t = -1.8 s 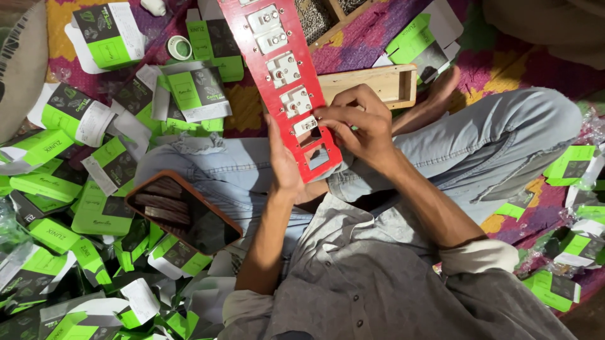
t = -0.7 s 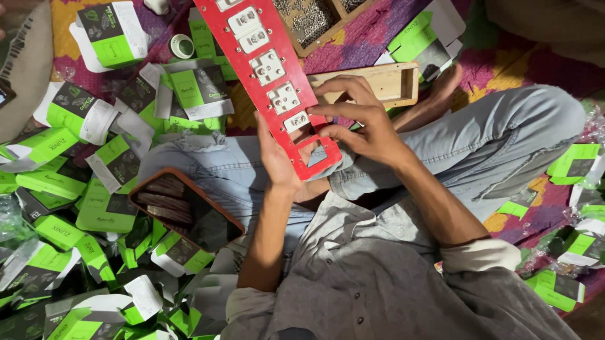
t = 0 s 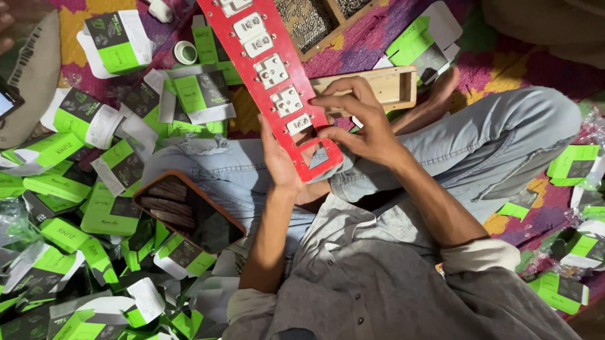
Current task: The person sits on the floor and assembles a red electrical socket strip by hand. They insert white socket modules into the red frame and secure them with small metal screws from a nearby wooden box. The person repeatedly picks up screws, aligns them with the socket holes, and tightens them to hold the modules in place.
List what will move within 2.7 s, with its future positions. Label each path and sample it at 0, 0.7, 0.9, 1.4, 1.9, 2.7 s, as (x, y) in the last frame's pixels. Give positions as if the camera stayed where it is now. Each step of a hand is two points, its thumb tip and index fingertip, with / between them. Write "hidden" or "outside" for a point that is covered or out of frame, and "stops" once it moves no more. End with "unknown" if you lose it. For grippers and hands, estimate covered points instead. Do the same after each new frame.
red socket strip frame: (269, 72) (267, 73) (262, 69) (388, 71) (376, 80) (403, 139)
left hand: (257, 119)/(296, 98) (256, 121)/(290, 100) (259, 121)/(295, 100) (344, 126)/(295, 95) (314, 114)/(283, 109) (341, 143)/(341, 132)
right hand: (319, 139)/(318, 110) (318, 140)/(323, 119) (324, 131)/(331, 91) (395, 70)/(396, 51) (388, 82)/(381, 45) (413, 159)/(392, 142)

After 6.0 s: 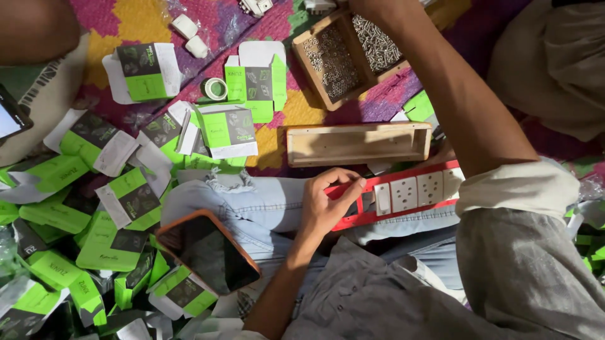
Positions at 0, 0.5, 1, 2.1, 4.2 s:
white switch module: hidden (389, 86) (381, 213) (383, 223) (371, 202)
left hand: (361, 182)/(349, 188) (359, 207)/(349, 176) (342, 171)/(358, 179) (344, 175)/(353, 184) (374, 197)/(357, 187)

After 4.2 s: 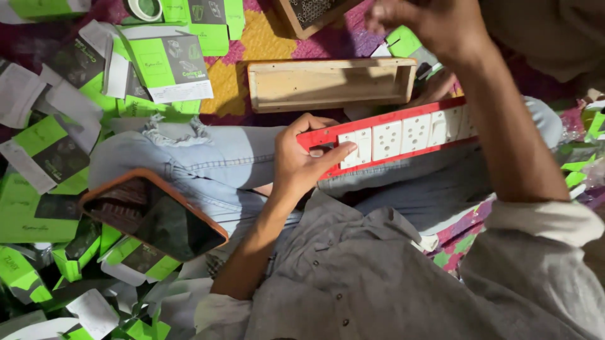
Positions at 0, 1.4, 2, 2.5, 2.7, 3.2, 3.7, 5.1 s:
left hand: (351, 146)/(333, 135) (358, 147)/(336, 135) (361, 152)/(339, 130) (358, 152)/(340, 135) (357, 152)/(338, 135) (353, 148)/(335, 133) (359, 158)/(336, 140) (356, 150)/(328, 138)

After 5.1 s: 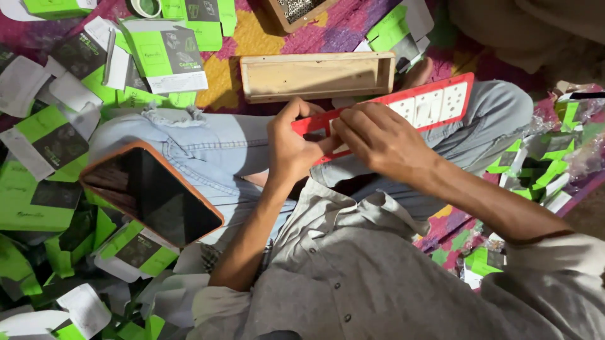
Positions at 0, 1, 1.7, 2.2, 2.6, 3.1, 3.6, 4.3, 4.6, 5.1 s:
small metal screw: hidden hidden hidden hidden (378, 45) (350, 118) hidden hidden hidden hidden
left hand: (344, 133)/(317, 122) (338, 144)/(306, 135) (337, 140)/(305, 132) (338, 136)/(311, 126) (344, 130)/(316, 119) (343, 128)/(317, 115) (346, 129)/(315, 115) (359, 144)/(329, 120) (350, 134)/(325, 120) (352, 137)/(325, 120)
right hand: (356, 142)/(340, 120) outside unknown

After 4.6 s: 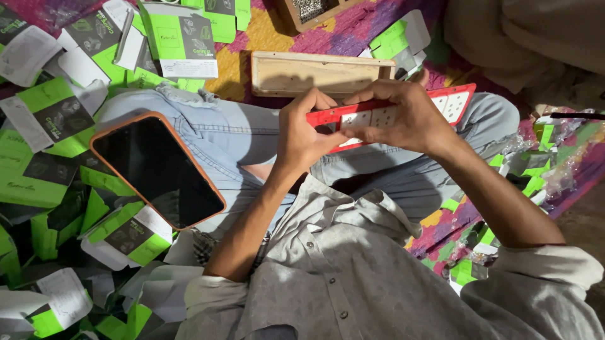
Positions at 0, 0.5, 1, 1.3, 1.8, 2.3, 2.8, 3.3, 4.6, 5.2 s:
red socket strip frame: (392, 116) (394, 116) (394, 115) (393, 113) (393, 115) (391, 107) (413, 89) outside outside outside
white switch module: (348, 127) (348, 128) (347, 131) (345, 128) (341, 130) (341, 117) (334, 111) (258, 72) (268, 76) (275, 77)
left hand: (353, 130)/(331, 113) (355, 133)/(331, 114) (355, 127)/(329, 117) (353, 124)/(325, 115) (352, 128)/(321, 117) (353, 149)/(344, 94) (356, 140)/(330, 86) (226, 84)/(252, 54) (225, 80)/(276, 52) (236, 79)/(280, 53)
right hand: (351, 131)/(349, 107) (356, 118)/(353, 104) (352, 116)/(346, 105) (349, 113)/(344, 103) (346, 116)/(339, 102) (348, 91)/(348, 85) (353, 67)/(355, 54) outside (299, 12)/(294, 9) (326, 52)/(330, 49)

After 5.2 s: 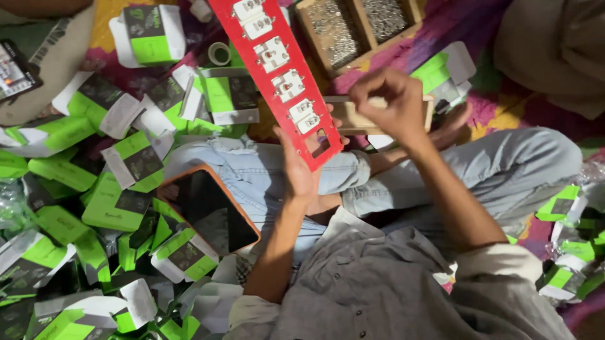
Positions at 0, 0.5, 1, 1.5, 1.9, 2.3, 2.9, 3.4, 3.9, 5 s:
red socket strip frame: (271, 57) (288, 59) (291, 62) (293, 62) (295, 63) (294, 64) (286, 63) (285, 62) (284, 61) (354, 58)
white switch module: (308, 123) (319, 128) (319, 132) (322, 133) (323, 135) (322, 135) (318, 133) (317, 133) (315, 133) (335, 128)
left hand: (272, 129)/(313, 100) (286, 136)/(318, 118) (285, 140)/(316, 122) (287, 139)/(318, 121) (286, 142)/(319, 128) (286, 142)/(320, 123) (281, 141)/(317, 113) (279, 138)/(327, 118) (278, 139)/(318, 113) (353, 152)/(319, 123)
right hand: (357, 96)/(362, 93) (346, 129)/(346, 119) (343, 132)/(346, 119) (345, 135)/(351, 122) (348, 135)/(350, 124) (345, 136)/(349, 123) (340, 157)/(347, 129) (340, 158)/(348, 131) (338, 159)/(345, 125) (359, 126)/(362, 96)

